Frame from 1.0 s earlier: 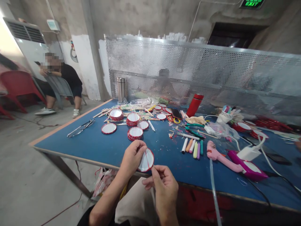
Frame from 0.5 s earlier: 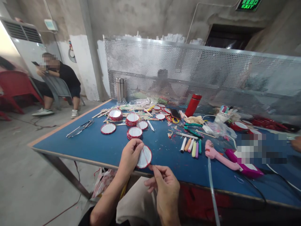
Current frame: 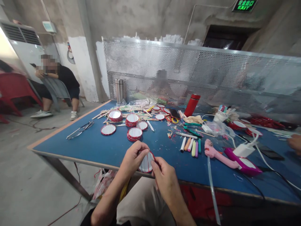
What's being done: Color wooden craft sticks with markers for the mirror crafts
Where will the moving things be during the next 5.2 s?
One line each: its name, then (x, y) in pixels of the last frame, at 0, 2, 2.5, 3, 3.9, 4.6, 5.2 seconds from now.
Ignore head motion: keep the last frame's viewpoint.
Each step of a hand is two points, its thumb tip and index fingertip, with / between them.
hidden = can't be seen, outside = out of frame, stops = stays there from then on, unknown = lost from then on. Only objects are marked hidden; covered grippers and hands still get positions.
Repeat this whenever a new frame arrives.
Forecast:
round mirror with red rim: (146, 163) (151, 136) stops
left hand: (147, 150)/(148, 151) (143, 162)/(145, 163) (145, 162)/(145, 161) (147, 165)/(147, 164) (155, 157)/(151, 160) (148, 142)/(144, 149) (154, 154)/(148, 160)

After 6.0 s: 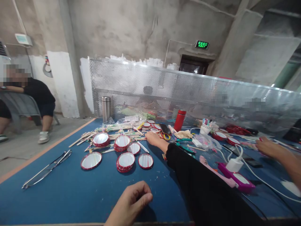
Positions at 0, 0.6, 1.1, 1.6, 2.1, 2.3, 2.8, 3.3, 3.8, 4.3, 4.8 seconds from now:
orange and green wooden craft stick: hidden (154, 143) (149, 153) (150, 179) (148, 174) (149, 179) (152, 150) (151, 176) (156, 181) (158, 183) (160, 152)
left hand: (155, 192)/(145, 202) (155, 193)/(147, 200) (146, 179)/(144, 184) (142, 174)/(140, 181) (142, 177)/(140, 180) (140, 176)/(137, 172) (137, 174)/(138, 173) (145, 175)/(141, 190) (149, 185)/(147, 197) (147, 180)/(147, 193) (145, 181)/(146, 187)
right hand: (145, 141)/(145, 138) (155, 149)/(156, 147) (158, 162)/(157, 163) (163, 186)/(163, 188) (158, 176)/(158, 183) (159, 180)/(161, 182) (158, 150)/(160, 151) (158, 166)/(159, 170) (162, 171)/(164, 176) (168, 174)/(171, 179) (170, 148)/(169, 153)

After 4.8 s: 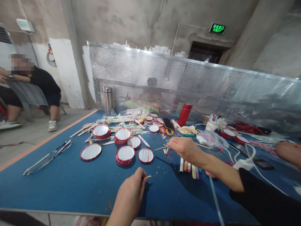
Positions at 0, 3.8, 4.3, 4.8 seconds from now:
right hand: (171, 145)/(170, 149) (137, 133)/(138, 130) (143, 130)/(143, 127) unknown

